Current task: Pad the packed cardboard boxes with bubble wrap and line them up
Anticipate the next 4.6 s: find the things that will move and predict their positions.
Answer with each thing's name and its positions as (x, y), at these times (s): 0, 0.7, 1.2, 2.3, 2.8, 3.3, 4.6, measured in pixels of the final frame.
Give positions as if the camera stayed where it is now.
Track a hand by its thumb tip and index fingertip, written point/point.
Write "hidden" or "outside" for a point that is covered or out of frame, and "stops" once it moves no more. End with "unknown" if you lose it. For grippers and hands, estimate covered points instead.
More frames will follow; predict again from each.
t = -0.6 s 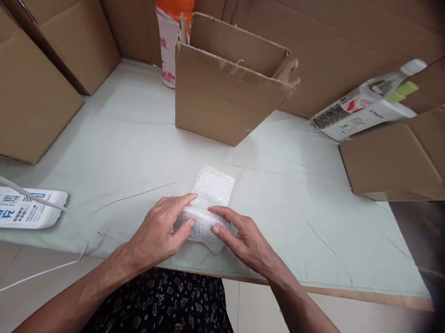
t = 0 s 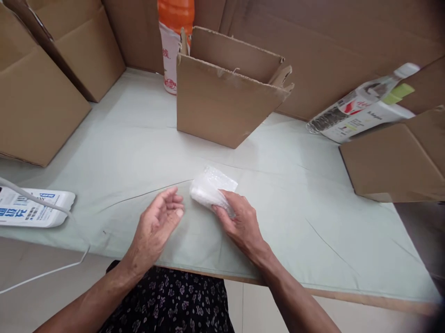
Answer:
bubble wrap strip: (212, 190) (212, 216) (213, 190) (412, 157) (177, 139) (166, 138) (167, 154)
cardboard box with white carton inside: (225, 96) (225, 96) (225, 96) (211, 138) (199, 146) (197, 147) (204, 130)
left hand: (181, 205)/(177, 188) (212, 225)/(209, 206) (217, 205)/(214, 192) (166, 171)/(176, 169) (153, 178)/(166, 174) (158, 177)/(170, 174) (160, 181)/(170, 173)
right hand: (215, 205)/(211, 193) (224, 228)/(212, 190) (222, 203)/(212, 191) (396, 194)/(395, 153) (188, 111)/(194, 122) (130, 116)/(150, 120) (159, 145)/(173, 152)

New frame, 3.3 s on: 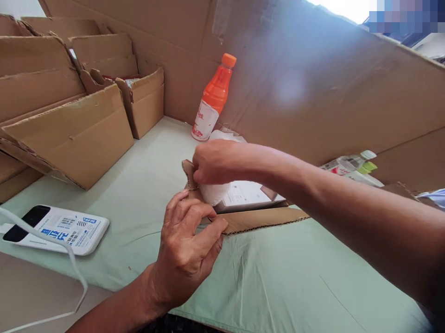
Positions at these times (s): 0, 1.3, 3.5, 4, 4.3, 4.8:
bubble wrap strip: (214, 190) (209, 200) hidden hidden hidden hidden
cardboard box with white carton inside: (240, 202) (250, 192) outside (410, 277) stops
left hand: (215, 225)/(227, 225) (214, 228)/(228, 225) (272, 276)/(275, 258) (266, 283)/(276, 279) (247, 269)/(259, 263) (193, 244)/(204, 227)
right hand: (190, 169)/(202, 173) (207, 194)/(211, 198) outside outside (317, 313)/(317, 295) (207, 234)/(198, 228)

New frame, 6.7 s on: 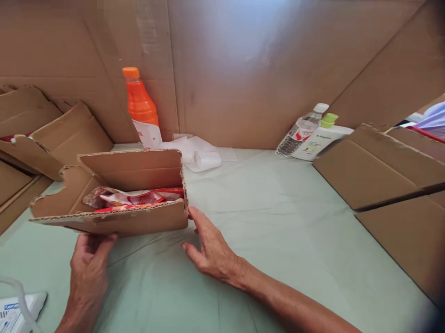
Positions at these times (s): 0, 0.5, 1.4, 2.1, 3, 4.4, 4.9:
cardboard box with red snack packets: (122, 199) (119, 194) (150, 187) (147, 156) (141, 158) stops
bubble wrap strip: hidden (202, 155) (268, 212) (268, 212) (261, 208) (203, 214) (198, 223)
left hand: (116, 231)/(105, 227) (116, 230)/(103, 225) (132, 219)/(122, 212) (134, 185)/(121, 176) (154, 203)/(157, 195) (179, 246)/(181, 224) (178, 253)/(186, 246)
right hand: (189, 246)/(186, 207) (211, 165)/(207, 169) (194, 207)/(193, 189) (184, 181)/(185, 171) (231, 208)/(223, 205) (198, 264)/(192, 254) (212, 258)/(204, 246)

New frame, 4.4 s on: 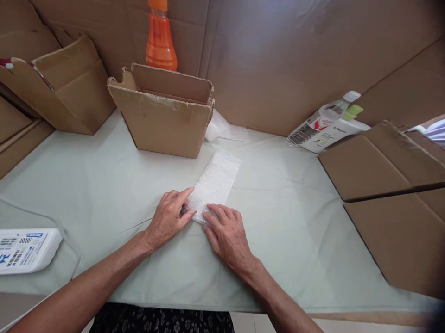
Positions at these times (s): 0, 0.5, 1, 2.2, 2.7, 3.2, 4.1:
cardboard box with red snack packets: (165, 116) (165, 116) (165, 116) (165, 116) (165, 116) (172, 114) (141, 197)
bubble wrap strip: (213, 185) (209, 191) (207, 190) (202, 190) (195, 203) (218, 196) (185, 170)
left hand: (191, 208)/(195, 190) (191, 213)/(199, 209) (189, 219)/(202, 206) (182, 200)/(178, 182) (181, 194)/(179, 174) (156, 122)/(171, 123) (134, 228)/(152, 221)
right hand: (208, 224)/(203, 216) (224, 220)/(218, 209) (215, 220)/(208, 216) (210, 202)/(205, 194) (203, 205)/(200, 204) (229, 197)/(222, 196) (201, 172)/(203, 178)

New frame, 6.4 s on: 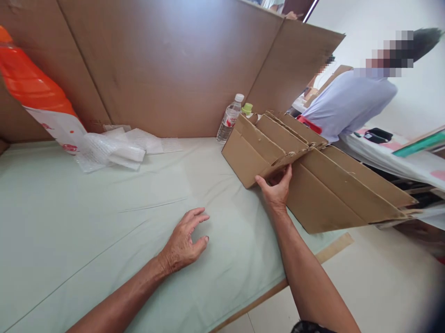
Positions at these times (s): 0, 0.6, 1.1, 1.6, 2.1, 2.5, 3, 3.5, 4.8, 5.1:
cardboard box with red snack packets: (263, 150) (253, 146) stops
cardboard box with white snack bags: outside outside outside outside (85, 228) (41, 198) (31, 197) (53, 192) (53, 148) (18, 160)
bubble wrap strip: hidden hidden hidden hidden hidden hidden (109, 118) (184, 182) stops
left hand: (203, 238)/(210, 218) (206, 229)/(212, 217) outside outside outside outside (18, 237)/outside (13, 239)/outside (26, 185)/outside outside
right hand: (255, 176)/(287, 162) (218, 202)/(217, 192) (172, 234)/(164, 217) (172, 232)/(165, 218) (111, 271)/(113, 221) (115, 212)/(105, 190) (120, 119)/(117, 104) (192, 153)/(197, 148) (95, 181)/(113, 152) (92, 186)/(88, 156)

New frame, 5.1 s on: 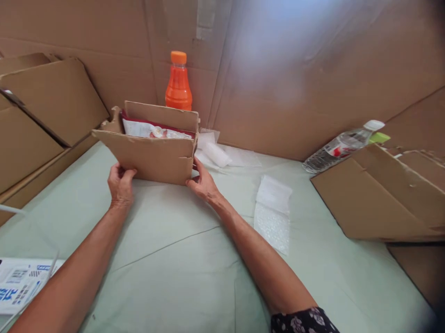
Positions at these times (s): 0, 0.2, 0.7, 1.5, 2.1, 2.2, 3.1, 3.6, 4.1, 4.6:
cardboard box with white snack bags: (153, 148) (153, 144) (168, 141) stops
bubble wrap strip: (273, 213) (273, 213) (273, 213) (273, 213) (271, 217) (253, 228) (200, 276) (200, 235) (206, 235) (205, 238)
left hand: (136, 168)/(129, 162) (135, 170)/(128, 165) (147, 169)/(141, 162) (149, 178)/(143, 164) (185, 231)/(192, 216) (192, 260)/(200, 230) (183, 308)/(191, 316) (187, 277)/(190, 243) (190, 290)/(200, 272) (190, 283)/(204, 281)
right hand: (187, 182)/(189, 156) (194, 170)/(192, 151) (199, 170)/(200, 160) (196, 194)/(195, 179) (267, 243)/(256, 237) (247, 256)/(235, 249) (219, 216)/(215, 216) (227, 223)/(224, 212) (222, 267)/(219, 245) (224, 281)/(222, 258)

